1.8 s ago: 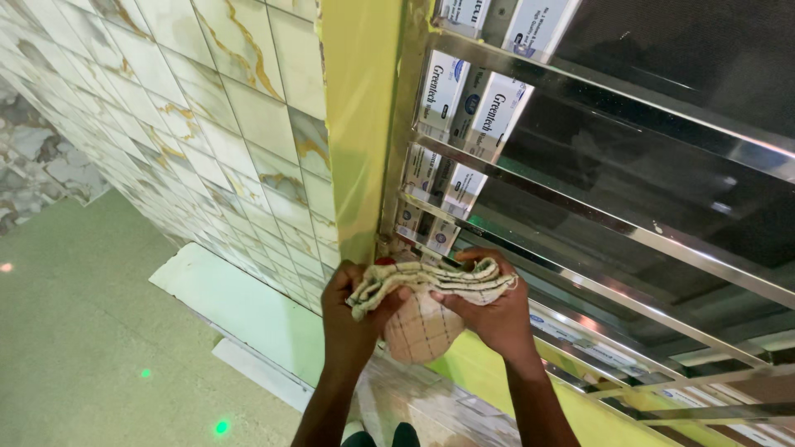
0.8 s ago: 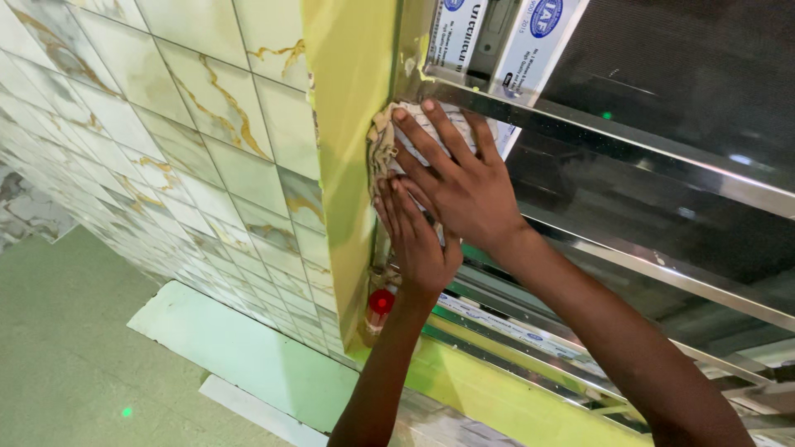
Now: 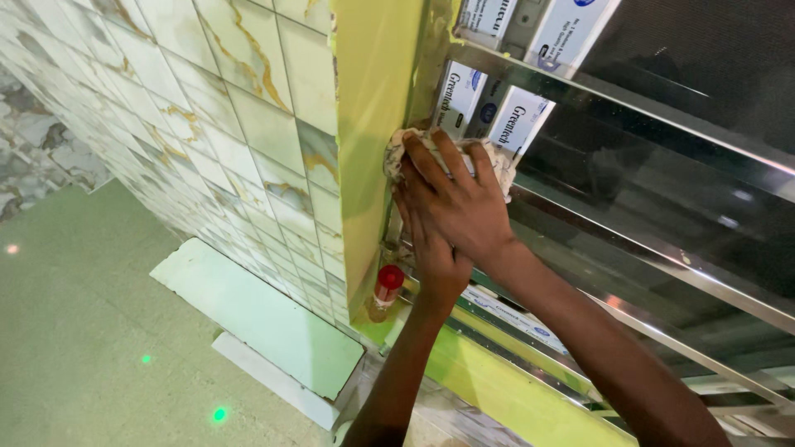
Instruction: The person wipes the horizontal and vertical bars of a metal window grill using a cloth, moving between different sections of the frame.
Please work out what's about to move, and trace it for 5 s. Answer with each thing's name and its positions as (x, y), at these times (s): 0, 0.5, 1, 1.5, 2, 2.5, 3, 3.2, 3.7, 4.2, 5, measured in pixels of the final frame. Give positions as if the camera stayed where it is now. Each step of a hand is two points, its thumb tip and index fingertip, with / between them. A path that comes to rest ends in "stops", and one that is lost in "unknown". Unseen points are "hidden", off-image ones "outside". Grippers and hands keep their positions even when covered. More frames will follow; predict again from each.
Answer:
checkered cream cloth: (447, 168) (442, 209) (429, 239) (481, 251) (572, 298) (706, 368) (692, 361) (603, 322) (511, 267) (645, 334) outside
left hand: (476, 225)/(433, 183) (448, 261)/(412, 222) (461, 284)/(404, 244) (479, 265)/(489, 217) (583, 259)/(560, 261) (791, 364)/(760, 358) (702, 338)/(673, 326) (604, 279)/(582, 277) (500, 231)/(484, 235) (635, 295)/(612, 293) outside
right hand: (416, 191)/(406, 160) (403, 233)/(395, 206) (397, 260)/(394, 230) (482, 248)/(494, 222) (572, 304)/(589, 264) (788, 410)/(794, 370) (665, 365)/(705, 334) (605, 327)/(632, 288) (515, 259)/(540, 254) (639, 340)/(670, 312) outside

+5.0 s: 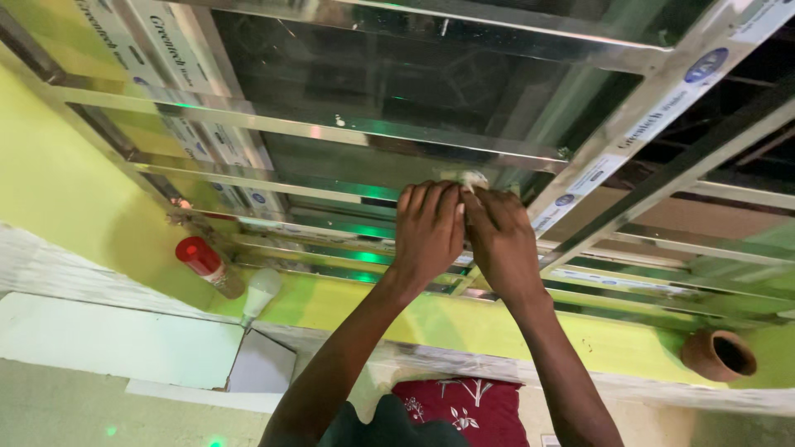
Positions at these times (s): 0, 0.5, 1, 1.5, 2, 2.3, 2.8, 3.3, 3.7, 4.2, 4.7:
checkered cream cloth: (470, 192) (636, 247) (620, 209) (626, 220) (565, 245) (576, 248) (571, 298) (556, 285) (538, 282) (544, 269) (513, 270)
left hand: (461, 206)/(457, 188) (495, 279)/(500, 236) (407, 350)/(407, 328) (459, 354)/(462, 327) (474, 322)/(477, 290) (482, 326)/(487, 302) (434, 318)/(438, 300) (423, 330)/(430, 312) (418, 324)/(426, 306) (497, 346)/(502, 326) (540, 395)/(533, 372)
right hand: (471, 225)/(467, 189) (653, 275)/(696, 267) (601, 209)/(618, 199) (588, 235)/(634, 220) (549, 240)/(588, 234) (568, 251)/(584, 238) (562, 295)/(581, 296) (549, 279)/(561, 271) (532, 274)/(547, 273) (541, 258)/(555, 259) (514, 270)/(525, 253)

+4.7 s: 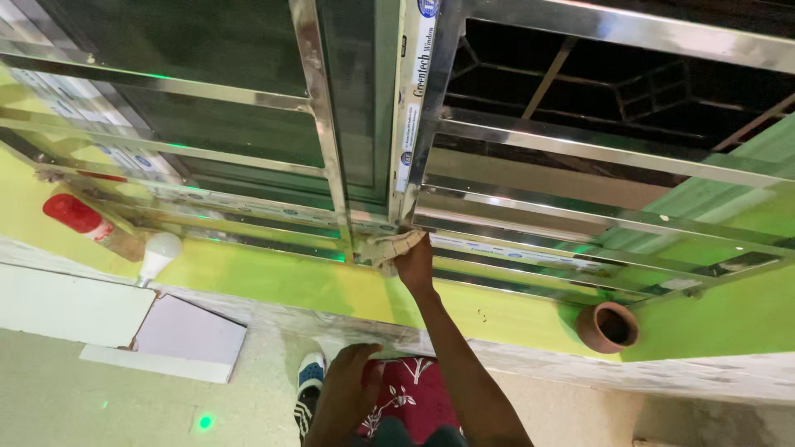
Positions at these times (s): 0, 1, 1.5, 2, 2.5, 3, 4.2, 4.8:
checkered cream cloth: (390, 247) (431, 260) (442, 302) (483, 133) (461, 113) (605, 147) hidden hidden
left hand: (379, 367)/(377, 345) (373, 325)/(377, 304) (440, 305)/(434, 294) (446, 135)/(440, 91) (505, 158)/(487, 103) (654, 181)/(578, 129) outside (632, 180)/(574, 128)
right hand: (391, 246)/(403, 229) (428, 274)/(447, 241) (447, 316)/(454, 275) (513, 108)/(543, 53) (469, 129)/(481, 96) (595, 140)/(608, 112) (794, 171)/outside (547, 150)/(596, 114)

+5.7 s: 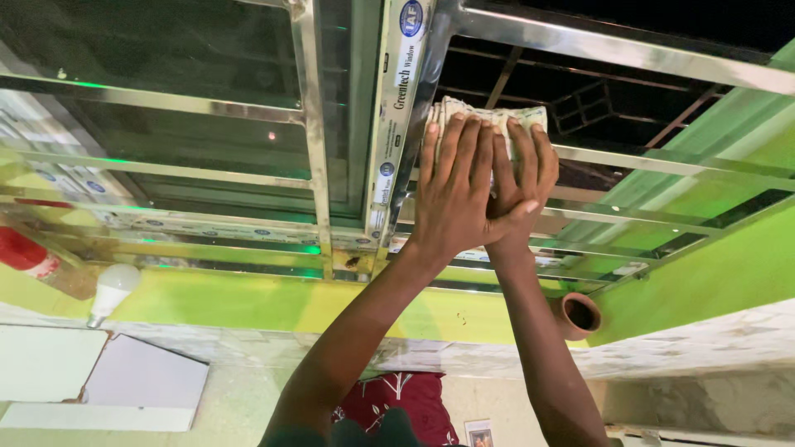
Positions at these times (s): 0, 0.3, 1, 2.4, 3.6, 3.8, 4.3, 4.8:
checkered cream cloth: (487, 137) (440, 128) (411, 196) (401, 280) (445, 257) (456, 232) (460, 225) (458, 212)
left hand: (535, 203)/(485, 130) (498, 190)/(453, 110) (403, 255)/(375, 189) (396, 310)/(382, 285) (423, 261)/(403, 225) (421, 239)/(397, 205) (443, 203)/(452, 174) (456, 196)/(450, 178)
right hand: (481, 166)/(496, 134) (454, 171)/(463, 120) (382, 224)/(380, 200) (388, 307)/(381, 290) (474, 253)/(500, 221) (479, 211)/(511, 193) (452, 183)/(457, 168) (462, 201)/(463, 195)

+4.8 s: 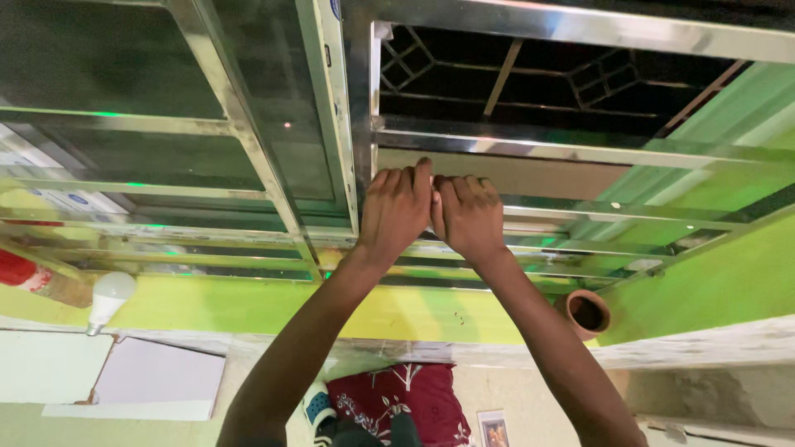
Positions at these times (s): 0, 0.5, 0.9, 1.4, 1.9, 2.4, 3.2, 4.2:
checkered cream cloth: (432, 205) (460, 222) (595, 236) (623, 222) (564, 224) (431, 209) (391, 194) (436, 235)
left hand: (430, 187)/(422, 167) (455, 186)/(438, 200) (594, 193)/(571, 219) (650, 200)/(644, 204) (563, 194)/(543, 204) (431, 173)/(419, 182) (389, 232)/(384, 199) (459, 251)/(428, 205)
right hand: (436, 193)/(438, 186) (464, 200)/(475, 205) (613, 202)/(615, 205) (661, 226)/(683, 183) (553, 230)/(570, 191) (430, 209)/(438, 170) (391, 232)/(392, 208) (434, 247)/(431, 229)

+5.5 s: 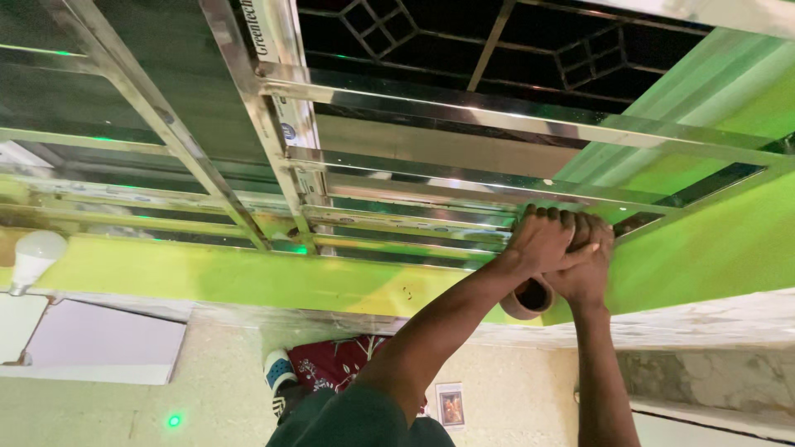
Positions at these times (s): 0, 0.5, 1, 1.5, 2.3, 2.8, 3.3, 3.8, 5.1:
checkered cream cloth: (540, 230) (466, 219) (378, 206) (360, 223) (374, 233) (446, 255) (505, 250) (522, 250) (364, 263)
left hand: (594, 249)/(559, 230) (424, 230)/(407, 206) (389, 239)/(376, 202) (358, 254)/(358, 234) (381, 257)/(385, 224) (447, 263)/(448, 236) (512, 265)/(514, 240) (527, 267)/(533, 239) (357, 290)/(364, 264)
right hand: (536, 251)/(565, 214) (388, 239)/(413, 200) (375, 234)/(387, 203) (363, 249)/(370, 217) (384, 256)/(394, 226) (444, 270)/(452, 241) (511, 272)/(516, 242) (528, 271)/(535, 238) (367, 288)/(373, 259)

